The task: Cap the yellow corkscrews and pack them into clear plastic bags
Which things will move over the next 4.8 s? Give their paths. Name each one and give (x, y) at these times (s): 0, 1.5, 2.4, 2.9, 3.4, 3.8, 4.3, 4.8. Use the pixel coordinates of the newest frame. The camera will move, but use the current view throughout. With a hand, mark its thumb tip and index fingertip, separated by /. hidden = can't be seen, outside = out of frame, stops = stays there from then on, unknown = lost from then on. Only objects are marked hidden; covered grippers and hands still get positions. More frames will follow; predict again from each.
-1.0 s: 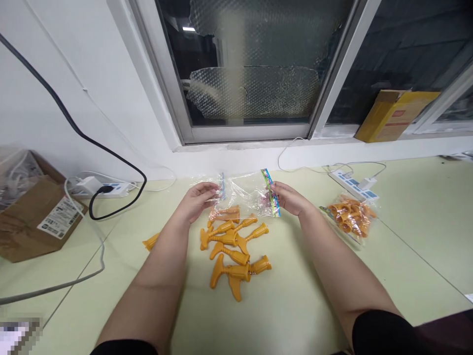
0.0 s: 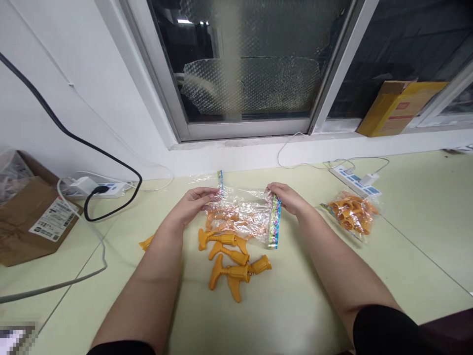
clear plastic bag with colorful header: (242, 215) (200, 188) (206, 192) stops
clear plastic bag with colorful header: (351, 214) (351, 214) (351, 214) (324, 200) (291, 204) (276, 204) (278, 209) (274, 204)
bunch of capped yellow corkscrews: (354, 212) (354, 212) (354, 212) (328, 199) (293, 203) (274, 203) (268, 204) (259, 207)
left hand: (217, 195)/(219, 191) (181, 197)/(178, 190) (188, 201)/(188, 193) (197, 197)/(195, 189) (213, 194)/(213, 185) (241, 210)/(241, 198) (251, 203)/(238, 183) (244, 196)/(245, 187)
right hand: (266, 186)/(267, 193) (265, 197)/(268, 189) (311, 191)/(320, 189) (287, 196)/(292, 188) (280, 203)/(289, 186) (271, 209)/(266, 199) (268, 187)/(266, 182) (280, 166)/(267, 179)

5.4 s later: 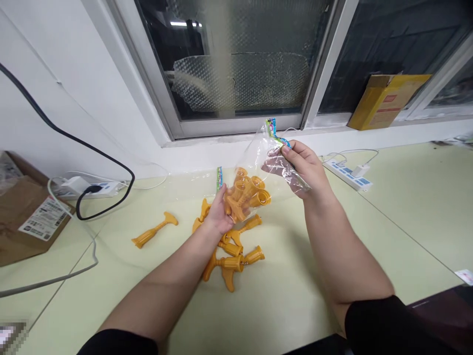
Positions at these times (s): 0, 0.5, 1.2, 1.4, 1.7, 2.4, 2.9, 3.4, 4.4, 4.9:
clear plastic bag with colorful header: (271, 166) (302, 156) (313, 151) (305, 153) (295, 155) (243, 180) (234, 193) (234, 183) (234, 166) (211, 173)
bunch of capped yellow corkscrews: (246, 195) (245, 200) (244, 211) (248, 214) (247, 215) stops
left hand: (226, 183)/(243, 187) (239, 190)/(239, 190) (241, 201)/(238, 199) (240, 206)/(238, 204) (249, 216)/(242, 198) (211, 183)/(200, 164) (210, 185)/(212, 178) (206, 184)/(197, 159) (213, 189)/(211, 173) (197, 189)/(186, 176)
right hand: (282, 145)/(283, 153) (332, 132)/(331, 135) (340, 130)/(337, 134) (331, 133)/(328, 137) (314, 138)/(311, 143) (270, 172)/(275, 166) (265, 187)/(261, 181) (264, 186)/(258, 173) (261, 178)/(259, 173) (262, 181)/(261, 174)

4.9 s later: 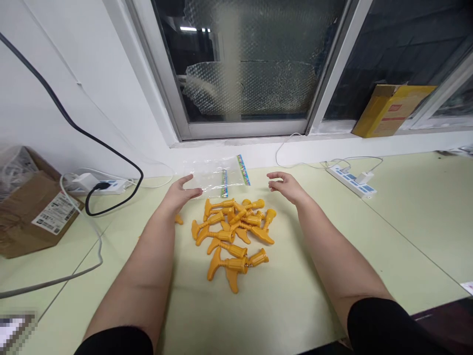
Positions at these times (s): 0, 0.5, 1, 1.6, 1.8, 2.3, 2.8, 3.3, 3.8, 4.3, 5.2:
clear plastic bag with colorful header: (217, 175) (202, 184) stops
bunch of capped yellow corkscrews: (251, 217) (251, 217) (251, 217) (251, 217) (251, 217) (249, 229) (250, 225) (255, 222) (255, 222) (255, 222) hidden
capped yellow T-handle corkscrew: (178, 219) (178, 219) (178, 219) (178, 219) (178, 219) (178, 219) (178, 219) (167, 225) (195, 223) (210, 225) hidden
yellow T-handle corkscrew: hidden hidden hidden hidden hidden hidden hidden (283, 225) (291, 219) (301, 216) (241, 259)
yellow corkscrew cap: hidden hidden hidden hidden hidden hidden hidden hidden (287, 206) (288, 200) (267, 239)
left hand: (204, 190)/(193, 177) (177, 196)/(168, 186) (204, 200)/(204, 193) (200, 191)/(201, 185) (213, 204)/(216, 198) (237, 242)/(237, 224) (238, 240)/(240, 227) (175, 227)/(173, 217) (208, 230)/(202, 217) (222, 234)/(217, 222) (238, 242)/(231, 228)
right hand: (268, 184)/(267, 177) (276, 189)/(277, 186) (277, 189)/(277, 187) (277, 188)/(277, 188) (273, 190)/(274, 192) (256, 238)/(252, 225) (262, 231)/(261, 224) (273, 220)/(274, 213) (281, 212)/(283, 208) (293, 205)/(293, 203) (252, 245)/(258, 224)

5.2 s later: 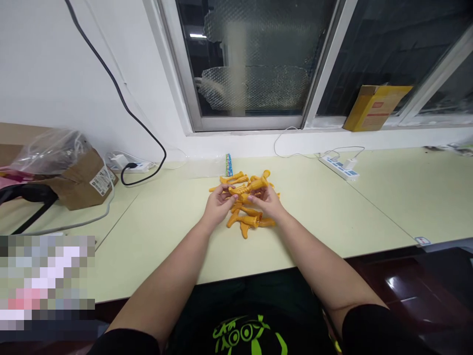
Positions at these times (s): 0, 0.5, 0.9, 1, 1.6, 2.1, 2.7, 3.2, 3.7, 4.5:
yellow T-handle corkscrew: (240, 191) (233, 192) (231, 198) (230, 198) (207, 185) (152, 202) (154, 201) (150, 204) stops
yellow corkscrew cap: (258, 184) (254, 191) (250, 197) (250, 197) (268, 185) (314, 185) (317, 187) stops
yellow T-handle corkscrew: hidden hidden hidden hidden hidden hidden (256, 195) (257, 193) (251, 183) (200, 184)
yellow corkscrew cap: hidden hidden hidden hidden hidden hidden (272, 197) (273, 192) (269, 193) (280, 184)
left hand: (238, 196)/(234, 190) (233, 196)/(231, 184) (228, 191)/(221, 183) (227, 192)/(220, 184) (209, 184)/(204, 184) (153, 201)/(145, 202) (152, 201)/(148, 200) (193, 194)/(195, 192) (224, 201)/(231, 193) (202, 188)/(199, 188)
right hand: (248, 197)/(254, 186) (255, 191)/(257, 191) (252, 201)/(251, 195) (252, 201)/(250, 195) (264, 189)/(273, 190) (309, 190)/(315, 185) (292, 185)/(293, 182) (272, 195)/(276, 190) (268, 187)/(269, 190) (276, 187)/(285, 187)

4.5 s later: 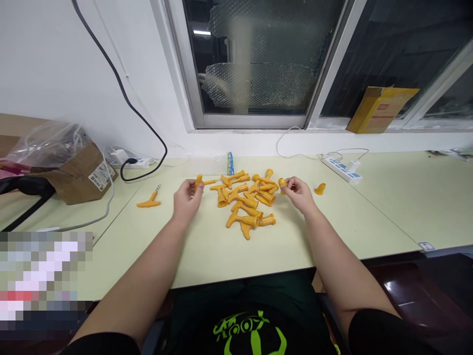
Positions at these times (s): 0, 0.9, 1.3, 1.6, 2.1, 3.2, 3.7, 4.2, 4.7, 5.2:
yellow T-handle corkscrew: (202, 181) (178, 196) (180, 198) (174, 200) (174, 200) (174, 200) (174, 200) (174, 200) (174, 200) (177, 191)
yellow corkscrew cap: (283, 183) (305, 192) stops
yellow T-handle corkscrew: hidden hidden (254, 191) (250, 183) (238, 206) (222, 196) (192, 181) (194, 186) (192, 190) (186, 194)
yellow corkscrew cap: hidden hidden (269, 192) (269, 192) (259, 203) (255, 194) (301, 172) (296, 183) (296, 185) (297, 187)
left hand: (203, 186)/(201, 185) (179, 202)/(178, 196) (184, 204)/(181, 198) (207, 192)/(207, 175) (232, 206)/(239, 201) (218, 194)/(225, 192) (194, 186)/(195, 177) (195, 191)/(198, 185) (200, 195)/(195, 191) (190, 191)/(179, 189)
right hand: (279, 187)/(288, 187) (273, 196)/(275, 191) (273, 193)/(276, 192) (271, 187)/(270, 189) (259, 196)/(264, 197) (253, 196)/(249, 193) (296, 175)/(299, 168) (295, 185)/(297, 182) (281, 185)/(281, 178) (269, 193)/(264, 186)

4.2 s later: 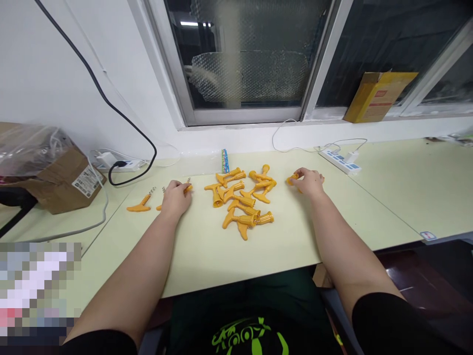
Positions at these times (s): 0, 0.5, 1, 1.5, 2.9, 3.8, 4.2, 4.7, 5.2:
yellow T-handle corkscrew: (140, 205) (140, 205) (135, 207) hidden (153, 199) stops
yellow T-handle corkscrew: (160, 207) (160, 207) (165, 194) (162, 193) (162, 204) stops
yellow T-handle corkscrew: (187, 187) (185, 191) (179, 196) (179, 196) (179, 196) (179, 196) (179, 196) (179, 196) hidden
yellow T-handle corkscrew: hidden hidden (269, 182) (277, 172) (253, 183) (235, 187) (230, 193) (230, 195) (192, 179)
yellow corkscrew cap: hidden (254, 175) (257, 175) (260, 177) (260, 206) (256, 190) (253, 194) (252, 194) (274, 183)
left hand: (188, 192)/(191, 186) (194, 196)/(189, 192) (183, 192)/(171, 191) (178, 192)/(160, 189) (247, 193)/(257, 187) (239, 192)/(235, 186) (233, 189)/(226, 183) (233, 202)/(230, 198) (198, 177)/(198, 180)
right hand: (292, 180)/(294, 177) (278, 181)/(278, 173) (266, 190)/(260, 183) (274, 173)/(274, 173) (251, 189)/(251, 179) (259, 184)/(258, 185) (257, 198)/(259, 195) (261, 200)/(263, 200) (273, 188)/(270, 172)

